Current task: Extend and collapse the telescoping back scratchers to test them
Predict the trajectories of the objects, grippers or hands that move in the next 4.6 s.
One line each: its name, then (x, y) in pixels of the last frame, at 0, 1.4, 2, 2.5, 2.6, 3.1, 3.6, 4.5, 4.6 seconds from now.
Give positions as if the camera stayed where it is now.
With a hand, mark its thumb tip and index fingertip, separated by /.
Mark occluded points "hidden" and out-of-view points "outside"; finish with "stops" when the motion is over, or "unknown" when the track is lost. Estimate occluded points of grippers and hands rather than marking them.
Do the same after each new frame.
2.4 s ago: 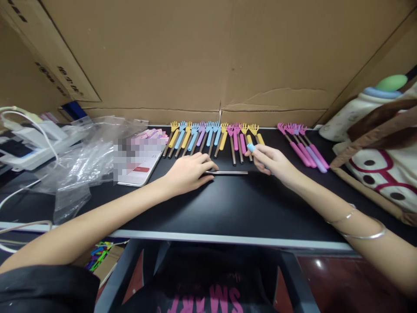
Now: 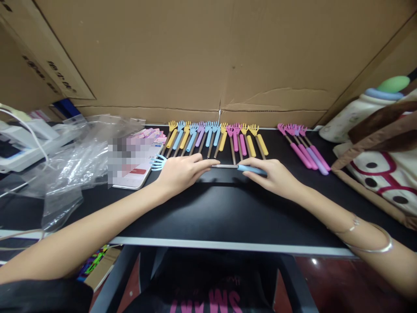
left hand: (209, 168)/(214, 160) (210, 170)/(215, 164) (211, 171)/(213, 166) (212, 172)/(215, 169) (212, 170)/(215, 166) (213, 173)/(215, 167) (213, 174)/(217, 173) (212, 170)/(214, 166) (210, 167)/(212, 164)
right hand: (245, 173)/(238, 167) (243, 174)/(238, 168) (241, 177)/(237, 174) (243, 175)/(239, 167) (243, 175)/(238, 167) (240, 177)/(236, 177) (242, 176)/(238, 169) (243, 173)/(243, 170) (246, 170)/(247, 168)

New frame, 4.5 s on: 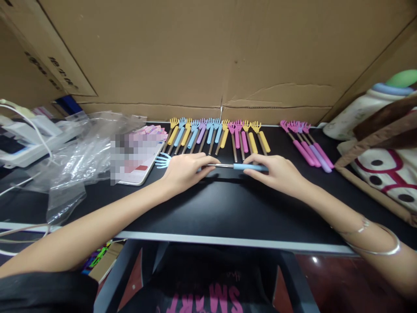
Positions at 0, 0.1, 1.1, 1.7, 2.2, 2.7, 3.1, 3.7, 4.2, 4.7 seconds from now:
light blue handle grip: (251, 167) (250, 163) (249, 166) (245, 170) (245, 169) (246, 167) (244, 171) (251, 163) (249, 166) (250, 167)
left hand: (213, 166)/(216, 162) (212, 163)/(214, 160) (213, 167)/(214, 165) (214, 166)/(215, 162) (214, 168)/(214, 167) (214, 168)/(217, 166) (215, 168)/(219, 160) (202, 163)/(200, 160) (204, 162)/(204, 158) (206, 166)/(207, 160)
right hand: (245, 170)/(245, 167) (248, 167)/(249, 165) (246, 170)/(248, 168) (245, 169)/(246, 176) (245, 168)/(245, 172) (245, 170)/(243, 165) (243, 170)/(240, 177) (249, 165)/(250, 165) (249, 165)/(249, 171) (248, 167)/(248, 173)

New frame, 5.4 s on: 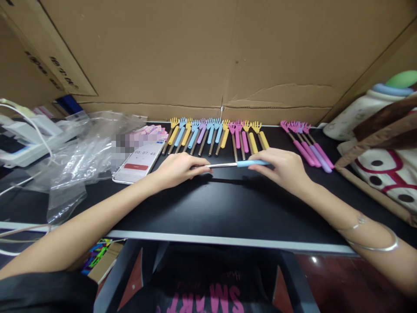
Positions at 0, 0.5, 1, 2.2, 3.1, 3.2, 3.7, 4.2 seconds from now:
blue claw back scratcher with metal shaft: (218, 165) (218, 164) (219, 167) (219, 169) (222, 175) stops
light blue handle grip: (253, 163) (251, 167) (251, 170) (249, 171) (251, 174) (251, 172) (249, 172) (249, 175)
left hand: (209, 168)/(209, 170) (207, 165)/(206, 161) (208, 168)/(205, 163) (210, 170)/(209, 164) (216, 178)/(219, 180) (215, 177)/(218, 177) (213, 172)/(214, 165) (213, 174)/(213, 169)
right hand: (249, 167)/(250, 162) (247, 167)/(247, 171) (245, 171)/(247, 177) (244, 171)/(243, 174) (248, 175)/(248, 168) (248, 174)/(248, 167) (243, 174)/(241, 169) (242, 178)/(240, 178)

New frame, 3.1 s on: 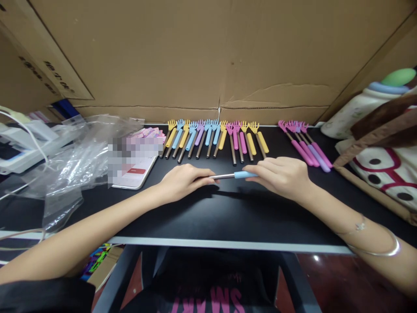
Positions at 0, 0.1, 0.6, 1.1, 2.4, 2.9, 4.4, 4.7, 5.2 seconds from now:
blue claw back scratcher with metal shaft: (220, 177) (220, 175) (218, 171) (219, 174) (218, 167) (218, 171) (222, 175) stops
left hand: (214, 180)/(217, 181) (213, 179)/(216, 178) (211, 174)/(212, 167) (211, 176)/(212, 170) (204, 167)/(206, 162) (207, 171)/(207, 166) (213, 175)/(212, 170) (211, 175)/(208, 172) (212, 176)/(210, 180)
right hand: (246, 176)/(247, 169) (246, 176)/(246, 168) (242, 175)/(240, 170) (241, 180)/(239, 179) (247, 169)/(246, 173) (246, 173)/(247, 180) (248, 175)/(250, 188) (244, 173)/(246, 183) (245, 175)/(249, 171)

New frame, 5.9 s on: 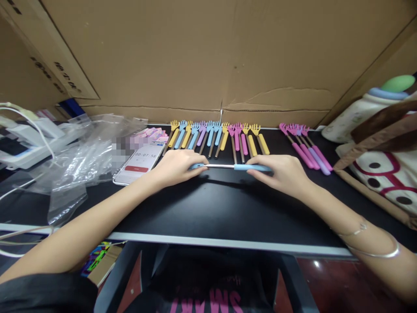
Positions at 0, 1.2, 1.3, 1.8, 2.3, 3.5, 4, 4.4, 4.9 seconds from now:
blue claw back scratcher with metal shaft: (218, 166) (219, 170) (219, 170) (218, 170) (218, 172) (220, 174) (219, 173) (219, 171) (219, 169)
light blue handle grip: (251, 168) (250, 173) (249, 173) (249, 172) (249, 172) (246, 178) (246, 175) (246, 172) (247, 171)
left hand: (206, 167)/(203, 166) (208, 168)/(207, 166) (208, 169)/(207, 166) (208, 170)/(208, 168) (211, 174)/(212, 174) (215, 175)/(212, 169) (215, 174)/(208, 170) (214, 172)/(208, 169) (212, 171)/(210, 168)
right hand: (250, 170)/(249, 166) (248, 171)/(249, 181) (247, 171)/(249, 181) (246, 172)/(248, 177) (248, 174)/(249, 170) (243, 173)/(246, 186) (242, 173)/(245, 182) (242, 172)/(246, 174) (244, 172)/(246, 172)

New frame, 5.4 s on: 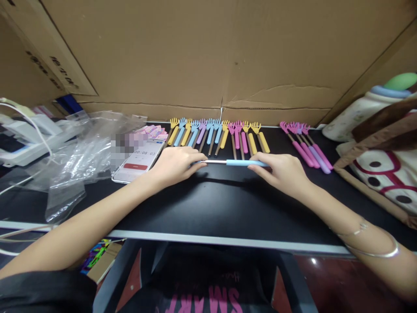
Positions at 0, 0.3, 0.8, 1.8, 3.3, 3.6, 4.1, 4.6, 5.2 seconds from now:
blue claw back scratcher with metal shaft: (215, 162) (215, 164) (216, 167) (217, 160) (215, 169) (215, 170) (221, 176) stops
light blue handle grip: (245, 163) (245, 166) (245, 172) (253, 162) (249, 170) (249, 172) (253, 177) stops
left hand: (205, 163)/(203, 162) (206, 164)/(206, 163) (208, 166)/(207, 164) (201, 162)/(202, 157) (201, 171)/(199, 167) (202, 173)/(201, 170) (207, 179)/(208, 175) (197, 174)/(202, 166) (197, 178)/(200, 168)
right hand: (250, 166)/(252, 166) (247, 168)/(249, 172) (246, 172)/(250, 181) (256, 167)/(259, 169) (251, 172)/(256, 175) (248, 175)/(253, 179) (245, 178)/(249, 181) (253, 178)/(251, 175) (257, 180)/(255, 174)

